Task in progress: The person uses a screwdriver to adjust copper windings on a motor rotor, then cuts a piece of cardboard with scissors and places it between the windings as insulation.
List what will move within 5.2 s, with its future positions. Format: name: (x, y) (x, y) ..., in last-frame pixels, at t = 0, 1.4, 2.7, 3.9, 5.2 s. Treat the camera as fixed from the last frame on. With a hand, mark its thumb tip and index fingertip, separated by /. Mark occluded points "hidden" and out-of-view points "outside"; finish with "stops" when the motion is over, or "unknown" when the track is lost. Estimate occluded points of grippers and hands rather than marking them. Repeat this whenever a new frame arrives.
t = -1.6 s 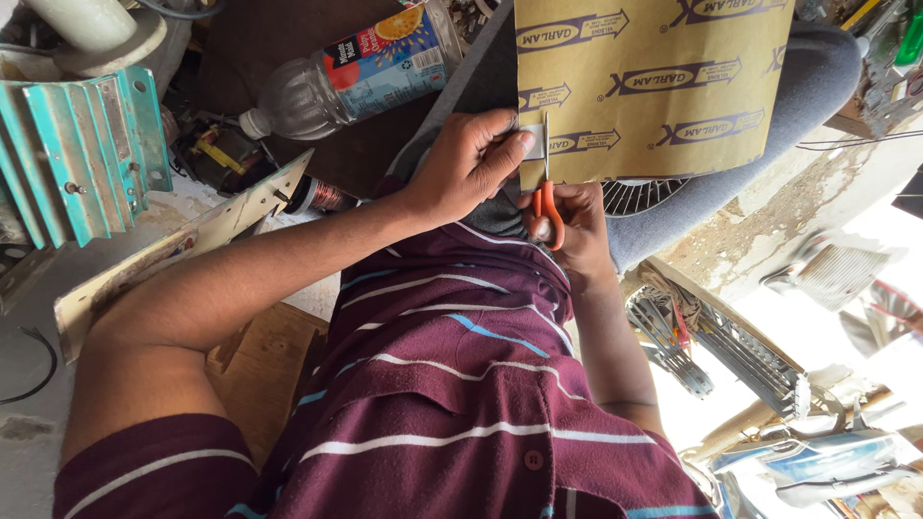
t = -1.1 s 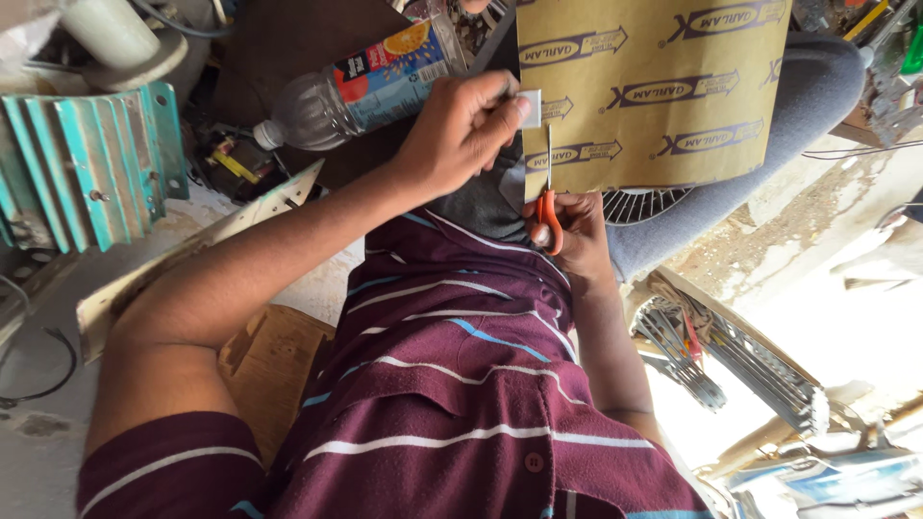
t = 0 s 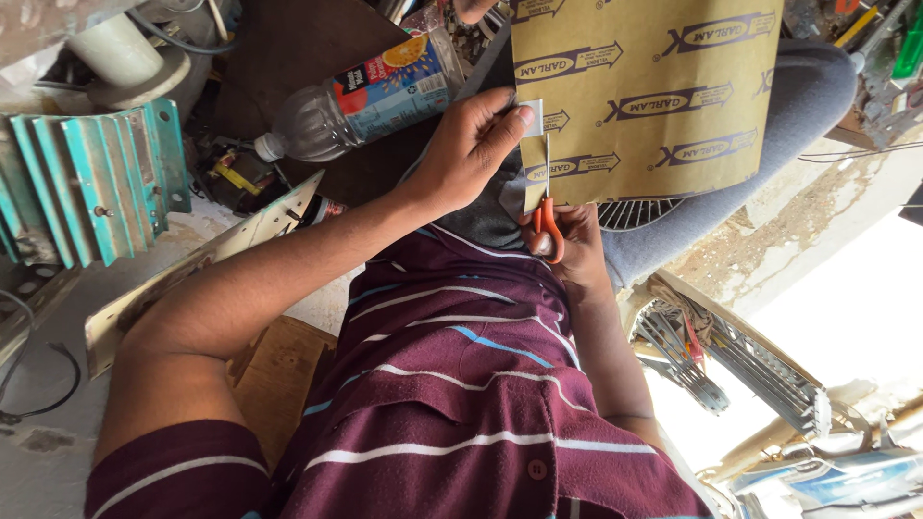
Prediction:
orange-handled scissors: (547, 206) (555, 179) (562, 180) (563, 179) (689, 175)
tan printed insulation paper sheet: (643, 95) (632, 83) (627, 59) (633, 73) (628, 89)
small white insulation piece: (531, 118) (527, 132) (521, 92) (526, 94) (529, 101)
left hand: (529, 113)/(532, 129) (527, 127)/(527, 143) (520, 89)/(516, 106) (522, 91)/(513, 116) (526, 101)/(526, 113)
right hand: (538, 244)/(527, 218) (547, 216)/(551, 182) (554, 218)/(563, 171) (558, 218)/(564, 169) (675, 227)/(661, 202)

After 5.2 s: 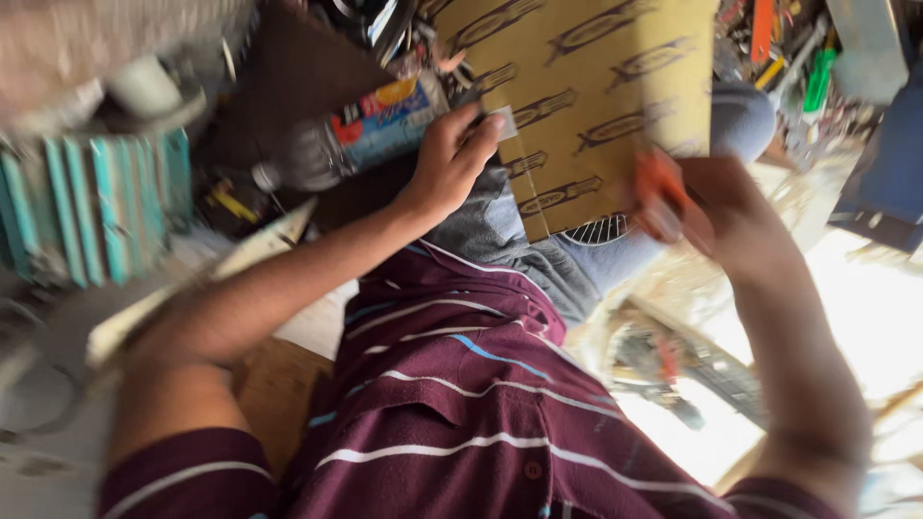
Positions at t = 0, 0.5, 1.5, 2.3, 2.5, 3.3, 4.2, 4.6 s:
orange-handled scissors: (656, 176) (557, 187) (519, 166) (516, 162) (516, 162) (515, 155) (511, 145) (512, 147)
tan printed insulation paper sheet: (591, 104) outside (592, 86) (602, 84) (599, 84) (598, 80) (585, 54) (578, 40)
small white insulation piece: (502, 123) (469, 101) (478, 111) (483, 103) (482, 102) (484, 104) (473, 73) (470, 76)
left hand: (499, 124)/(500, 134) (466, 99)/(455, 122) (474, 109)/(476, 129) (481, 99)/(483, 123) (480, 99)/(484, 121) (480, 100)/(474, 131) (471, 70)/(460, 100) (469, 72)/(458, 98)
right hand: (650, 225)/(634, 202) (560, 216)/(537, 217) (532, 201)/(507, 190) (511, 202)/(505, 185) (509, 204)/(505, 184) (508, 198)/(511, 186) (509, 190)/(505, 179) (513, 191)/(508, 178)

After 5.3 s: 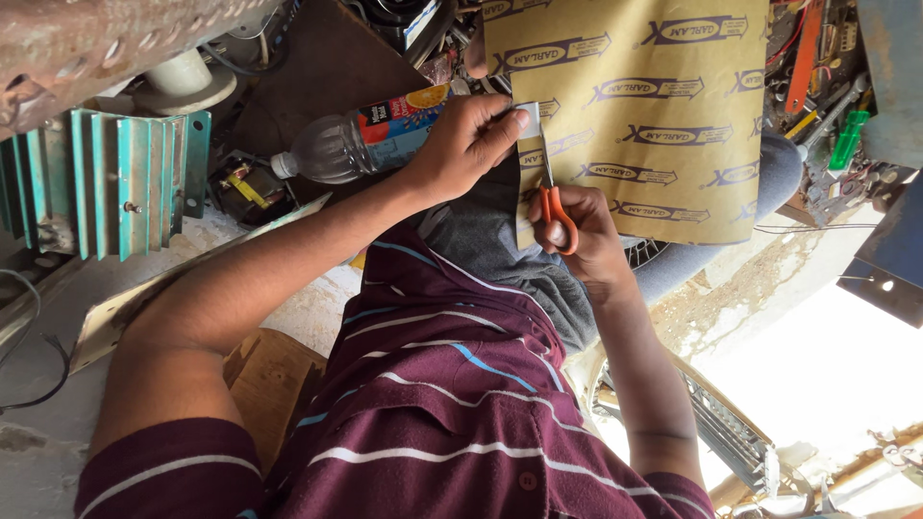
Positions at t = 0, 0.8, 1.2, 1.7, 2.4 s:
orange-handled scissors: (549, 190) (548, 188) (546, 180) (553, 175) (552, 169)
small white insulation piece: (528, 120) (525, 120) (527, 120) (533, 126) (529, 92)
left hand: (526, 116)/(510, 145) (524, 116)/(507, 147) (526, 119)/(507, 151) (529, 123)/(513, 154) (525, 91)/(517, 126)
right hand: (550, 231)/(534, 219) (549, 229)/(532, 216) (543, 220)/(531, 211) (545, 214)/(537, 203) (546, 210)/(539, 201)

